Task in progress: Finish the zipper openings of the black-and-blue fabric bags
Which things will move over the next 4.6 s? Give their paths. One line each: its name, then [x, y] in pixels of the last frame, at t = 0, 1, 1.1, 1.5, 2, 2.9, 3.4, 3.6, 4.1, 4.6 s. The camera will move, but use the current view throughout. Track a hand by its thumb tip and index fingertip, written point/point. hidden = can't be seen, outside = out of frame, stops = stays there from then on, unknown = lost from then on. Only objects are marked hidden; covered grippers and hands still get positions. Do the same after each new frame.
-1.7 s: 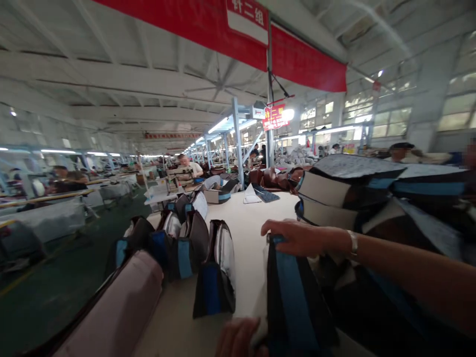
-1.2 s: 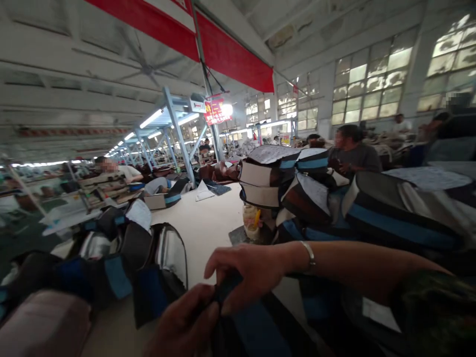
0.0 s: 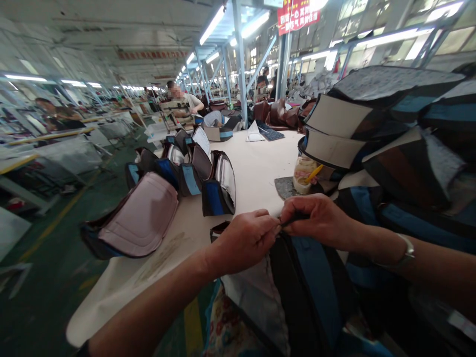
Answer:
black fabric bag with light-blue and brown end stripes: [290, 288] [300, 300] [289, 305] [273, 315] [275, 307] [276, 311] [276, 314] [277, 315] [280, 320] [281, 317]
left hand: [279, 230]/[277, 242] [278, 231]/[271, 239] [267, 250]/[261, 254] [268, 301]/[263, 288] [265, 288]/[271, 289] [277, 290]/[268, 294] [260, 282]/[265, 295] [260, 281]/[265, 288] [279, 289]/[269, 305] [280, 289]/[271, 298]
right hand: [286, 230]/[286, 228] [288, 226]/[297, 233] [276, 245]/[280, 248] [278, 292]/[268, 270] [280, 292]/[271, 270] [277, 284]/[273, 275] [277, 277]/[276, 272] [278, 273]/[278, 277] [288, 268]/[275, 270] [304, 297]/[284, 283]

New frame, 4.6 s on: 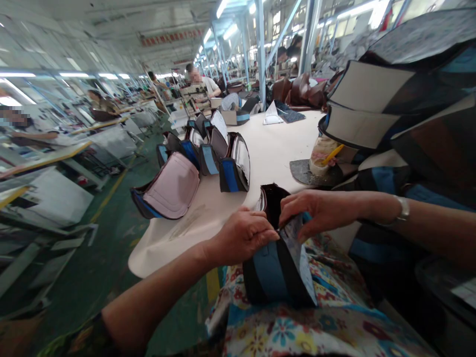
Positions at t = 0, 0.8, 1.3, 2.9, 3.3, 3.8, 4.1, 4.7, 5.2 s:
black fabric bag with light-blue and brown end stripes: [277, 256] [275, 257] [256, 226] [292, 212] [298, 261] [295, 259] [296, 262] [304, 267] [276, 256]
left hand: [278, 235]/[271, 245] [262, 238]/[266, 241] [240, 206]/[239, 212] [277, 214]/[263, 217] [277, 214]/[275, 215] [273, 208]/[275, 216] [274, 209]/[277, 215] [284, 218]/[281, 230] [255, 198]/[255, 208]
right hand: [298, 244]/[284, 235] [276, 235]/[283, 237] [289, 212]/[292, 209] [280, 222]/[274, 209] [283, 212]/[284, 213] [280, 210]/[283, 212] [285, 207]/[283, 209] [296, 190]/[297, 207] [266, 194]/[276, 202]

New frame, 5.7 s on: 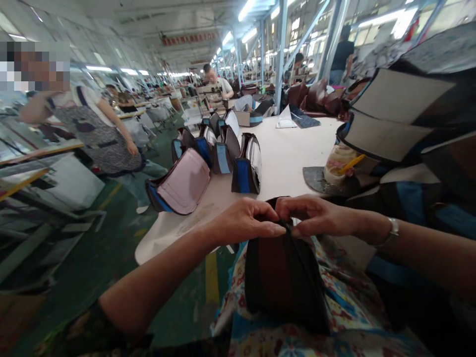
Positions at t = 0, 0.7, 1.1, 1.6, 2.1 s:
left hand: [286, 232]/[282, 229] [292, 229]/[285, 230] [283, 227]/[282, 233] [285, 224]/[280, 235] [292, 231]/[278, 244]
right hand: [291, 233]/[285, 226] [296, 228]/[298, 225] [293, 222]/[295, 224] [293, 223]/[291, 228] [293, 224]/[297, 230]

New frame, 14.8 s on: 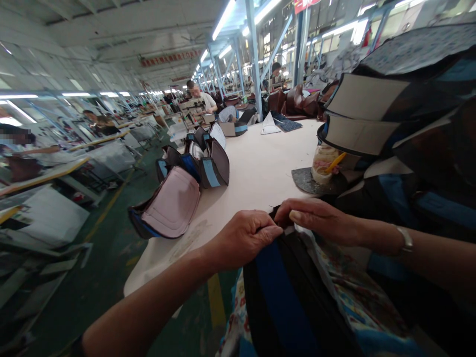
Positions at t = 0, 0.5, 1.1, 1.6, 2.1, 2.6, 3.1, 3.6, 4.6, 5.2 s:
black fabric bag with royal-blue and light-blue end stripes: [294, 296] [295, 292] [297, 294] [287, 255] [282, 253] [300, 268] [303, 277] [302, 277] [313, 278] [294, 300]
left hand: [285, 230]/[267, 244] [269, 229]/[260, 243] [279, 235]/[257, 243] [274, 200]/[271, 205] [246, 204]/[245, 215] [284, 199]/[291, 218] [313, 245]/[305, 245] [312, 242]/[303, 248] [319, 246]/[314, 257] [265, 232]/[264, 240]
right hand: [289, 223]/[279, 227] [289, 227]/[304, 235] [286, 220]/[299, 230] [283, 231]/[289, 231] [326, 233]/[320, 224] [306, 245]/[283, 223] [323, 262]/[308, 232] [312, 243]/[310, 239] [333, 230]/[323, 234] [293, 242]/[286, 229]

